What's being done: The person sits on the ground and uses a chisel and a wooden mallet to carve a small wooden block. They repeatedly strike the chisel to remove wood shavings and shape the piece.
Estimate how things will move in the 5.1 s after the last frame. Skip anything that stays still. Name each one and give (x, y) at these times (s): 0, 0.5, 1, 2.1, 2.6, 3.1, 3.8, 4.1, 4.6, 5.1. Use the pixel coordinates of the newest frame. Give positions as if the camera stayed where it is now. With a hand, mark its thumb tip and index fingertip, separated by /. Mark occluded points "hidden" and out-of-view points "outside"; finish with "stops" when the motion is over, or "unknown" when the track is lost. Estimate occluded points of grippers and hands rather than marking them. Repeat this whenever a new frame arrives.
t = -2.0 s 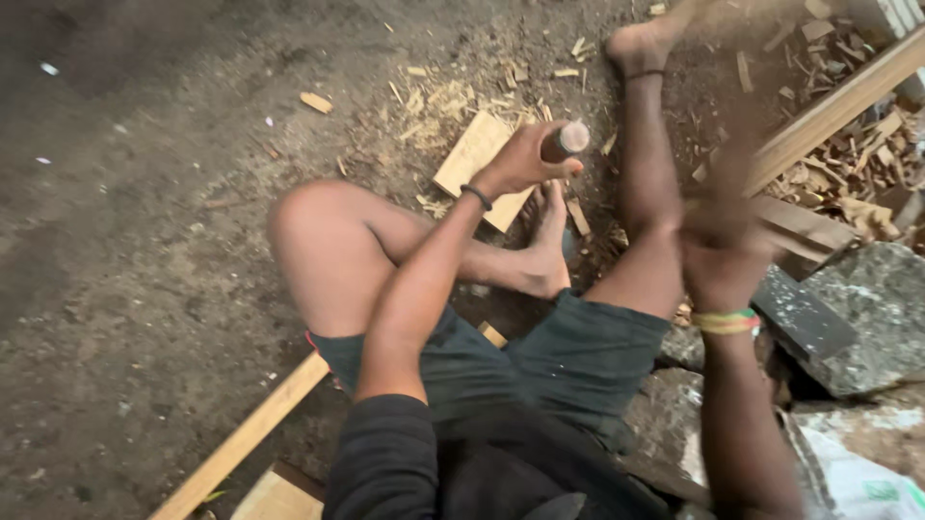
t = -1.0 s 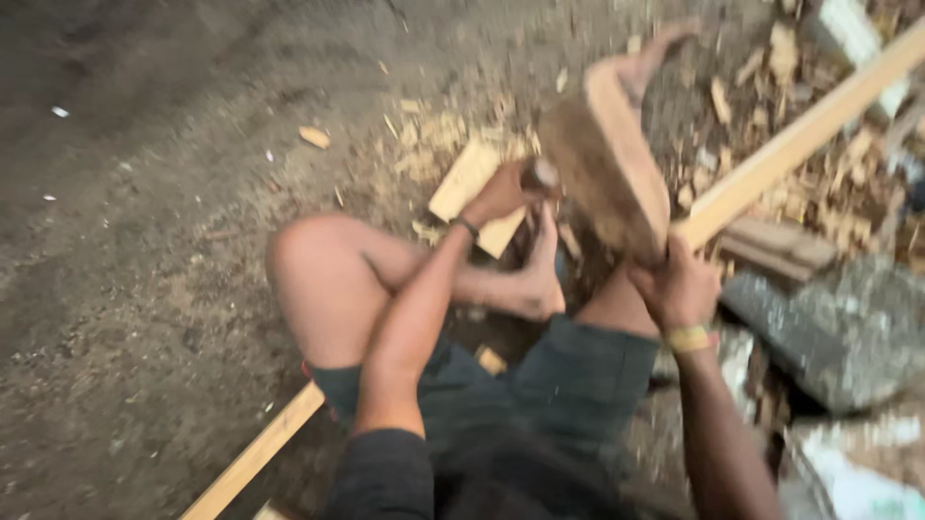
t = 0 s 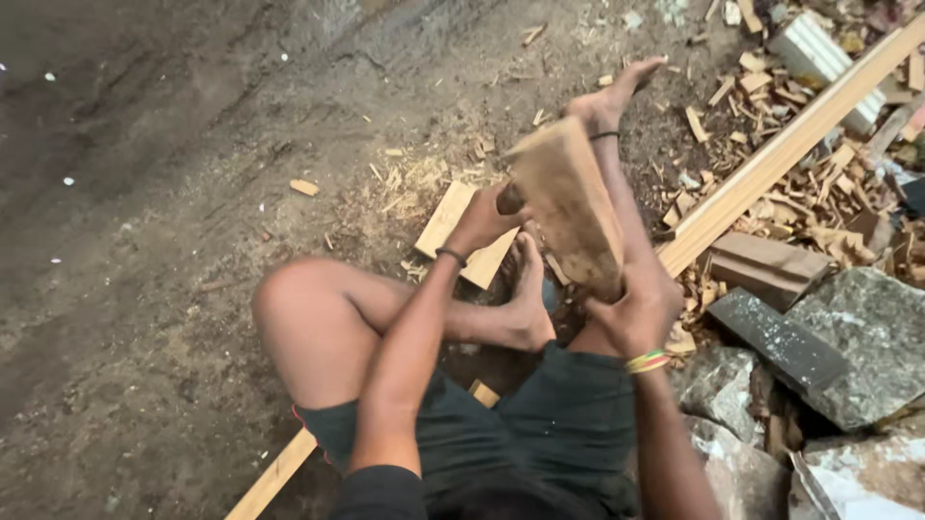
wooden-handled chisel: (509, 199) (521, 185) (384, 200) (418, 203) (423, 200) (422, 202) (430, 190) hidden hidden hidden
wooden mallet: (571, 209) (574, 222) (543, 195) (544, 213) (546, 214) (547, 221) (605, 157) (544, 190) (534, 195) (525, 226)
left hand: (533, 215)/(526, 197) (541, 219)/(535, 195) (409, 196)/(390, 189) (437, 193)/(427, 190) (442, 192)/(433, 189) (434, 189)/(427, 188) (454, 184)/(448, 186) (479, 201)/(462, 177) (493, 224)/(483, 212) (498, 242)/(487, 227)
right hand: (589, 295)/(608, 259) (557, 283)/(560, 282) (465, 248)/(481, 198) (541, 257)/(572, 242) (535, 265)/(576, 243) (545, 274)/(567, 270) (564, 243)/(577, 238) (626, 247)/(648, 221) (618, 253)/(647, 244) (599, 289)/(621, 267)

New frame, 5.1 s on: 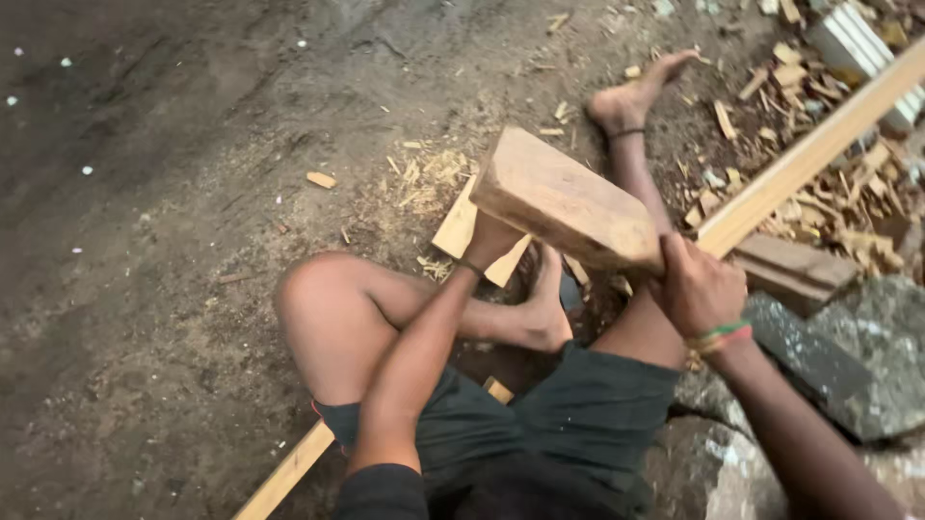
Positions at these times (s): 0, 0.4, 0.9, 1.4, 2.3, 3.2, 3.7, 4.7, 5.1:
wooden-handled chisel: hidden (521, 211) (521, 187) (434, 203) (508, 235) (495, 206) (516, 203) (523, 214) (516, 214)
wooden mallet: (571, 205) (587, 186) (604, 216) (539, 247) (580, 220) (759, 274) (846, 327) (645, 187) (559, 209)
left hand: (540, 218)/(530, 202) (544, 221)/(533, 205) (544, 209)/(543, 200) (460, 215)/(450, 191) (530, 258)/(520, 231) (534, 223)/(516, 219) (545, 225)/(531, 221) (543, 232)/(531, 225) (542, 237)/(541, 212)
right hand: (643, 272)/(669, 251) (624, 267)/(661, 260) (603, 302)/(618, 284) (565, 312)/(563, 285) (581, 295)/(582, 288) (653, 292)/(652, 291) (758, 302)/(789, 295) (675, 290)/(708, 259) (631, 289)/(660, 265)

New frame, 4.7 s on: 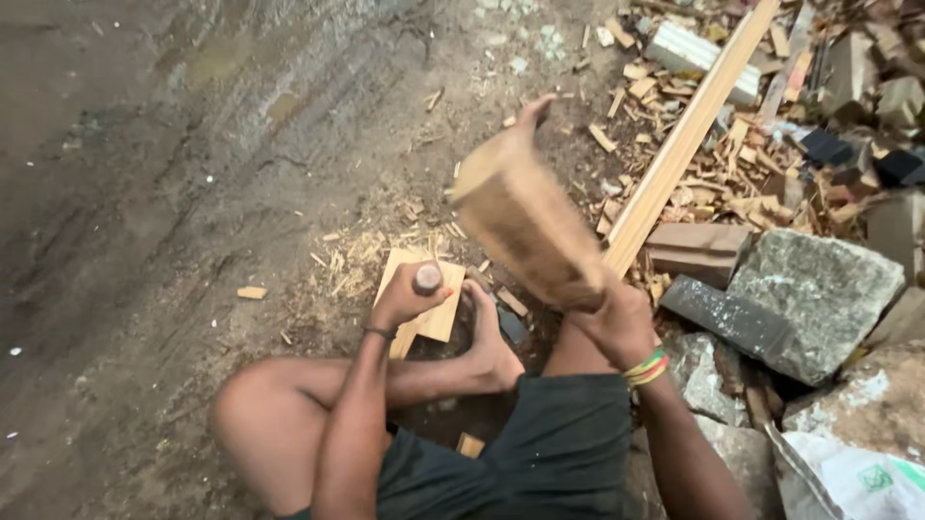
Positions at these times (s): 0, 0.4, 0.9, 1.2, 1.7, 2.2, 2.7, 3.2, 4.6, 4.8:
wooden-handled chisel: (426, 280) (422, 282) (417, 285) (419, 293) (412, 302) (461, 318) (455, 318) (502, 291) stops
wooden mallet: (532, 224) (472, 266) (465, 260) (475, 252) (507, 237) (477, 260) stops
long narrow wooden strip with a slot: (403, 341) (403, 341) (403, 341) (403, 341) (403, 341) (403, 341) outside outside outside outside
left hand: (450, 291)/(438, 288) (450, 296)/(442, 274) (441, 294)/(437, 287) (444, 293)/(431, 292) (449, 297)/(436, 301) (238, 445)/(191, 433) (287, 509)/(279, 503) (312, 495)/(286, 474) (299, 503)/(267, 493) (299, 517)/(275, 501)
right hand: (569, 306)/(584, 270) (539, 317)/(555, 287) (523, 315)/(533, 292) (489, 308)/(491, 304) (477, 325)/(503, 266) (468, 349)/(466, 342) (448, 357)/(451, 355) (481, 331)/(489, 345) (481, 332)/(483, 344) (483, 331)/(477, 341)

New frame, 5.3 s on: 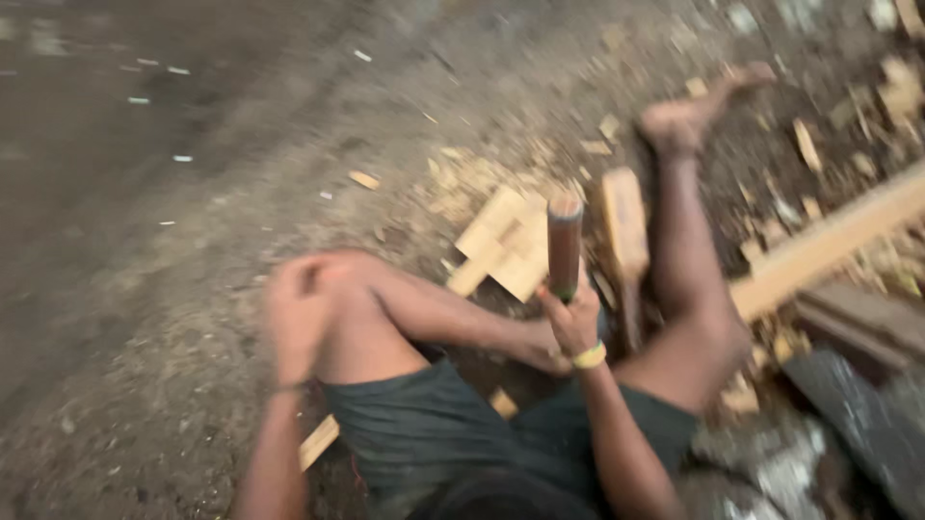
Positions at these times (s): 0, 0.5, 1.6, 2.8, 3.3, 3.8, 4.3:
wooden-handled chisel: (564, 253) (594, 220) (587, 218) (553, 224) (482, 178) (496, 175) (483, 185)
wooden mallet: (626, 234) (626, 234) (626, 234) (626, 234) (637, 224) (640, 228) (629, 212)
long narrow wooden strip with a slot: (318, 439) (318, 439) (305, 399) (283, 419) stops
left hand: (332, 273)/(319, 260) (516, 245)/(503, 197) (479, 249)/(475, 249) (580, 259)/(584, 246) (518, 198)/(510, 193) (525, 184)/(511, 165) (517, 203)/(508, 197)
right hand: (541, 290)/(549, 286) (551, 260)/(545, 277) (561, 256)/(564, 283) (538, 275)/(548, 243) (611, 270)/(652, 259) (617, 284)/(675, 271) (602, 267)/(613, 260)

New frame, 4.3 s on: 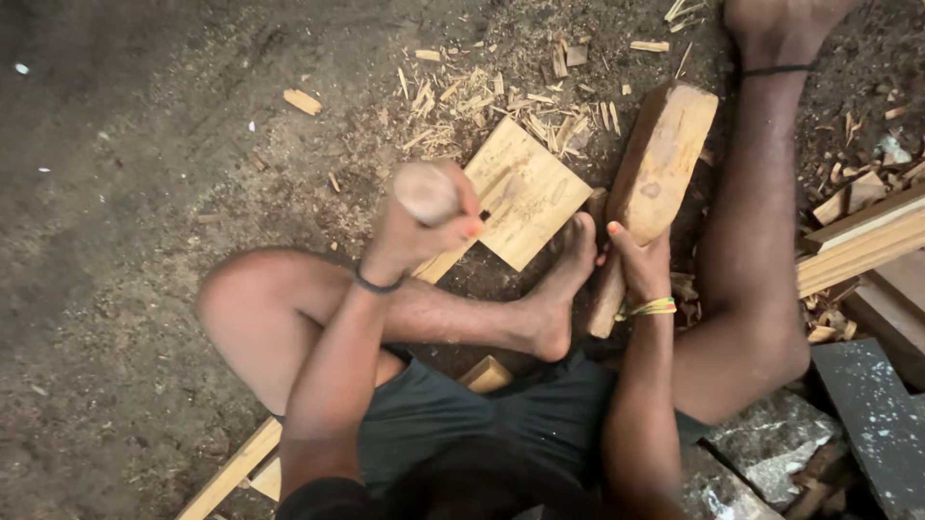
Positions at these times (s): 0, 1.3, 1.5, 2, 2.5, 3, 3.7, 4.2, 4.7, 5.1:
wooden-handled chisel: (429, 195) (502, 216) (508, 219) (517, 241) (511, 195) (538, 205) (513, 206) (535, 202) (511, 217) (492, 216)
wooden mallet: (658, 176) (649, 184) (649, 183) (644, 182) (877, 325) outside outside (626, 236) outside (553, 235)
left hand: (480, 226)/(469, 207) (536, 235)/(514, 202) (543, 238)/(521, 202) (538, 284)/(528, 232) (535, 225)/(530, 181) (551, 244)/(551, 191) (533, 238)/(528, 201) (545, 239)/(544, 186) (530, 251)/(534, 211) (525, 255)/(536, 210)
right hand: (612, 224)/(630, 207) (604, 225)/(619, 210) (606, 221)/(623, 205) (604, 224)/(620, 209) (745, 284)/(803, 284) (885, 388)/outside outside (651, 310)/(762, 265) outside (631, 317)/(683, 288)

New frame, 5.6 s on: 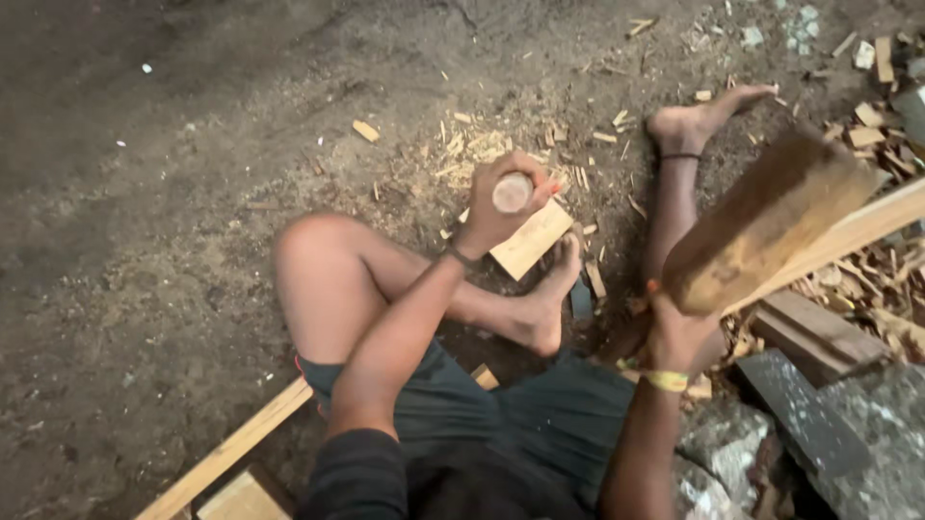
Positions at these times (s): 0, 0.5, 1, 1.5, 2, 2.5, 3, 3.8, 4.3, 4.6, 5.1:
wooden-handled chisel: (512, 194) (452, 175) (471, 170) (515, 183) (514, 162) (549, 204) (550, 210) (523, 188) (513, 139) (557, 195) (520, 167)
wooden mallet: (759, 224) (599, 242) (595, 232) (719, 201) (815, 188) (679, 174) (722, 171) (683, 268) (726, 313) (721, 312) (711, 308)
left hand: (547, 192)/(533, 186) (496, 188)/(478, 176) (510, 189)/(496, 184) (543, 200)/(531, 192) (545, 180)/(537, 172) (568, 226)/(563, 192) (569, 227)/(564, 206) (559, 188)/(547, 185) (531, 152)/(508, 123) (556, 219)/(554, 185) (551, 183)/(536, 156)
right hand: (653, 288)/(708, 290) (569, 298)/(584, 278) (569, 288)/(585, 268) (658, 283)/(712, 260) (701, 278)/(793, 254) (668, 257)/(770, 214) (677, 258)/(789, 226) (661, 342)/(724, 300) (669, 357)/(691, 351) stops

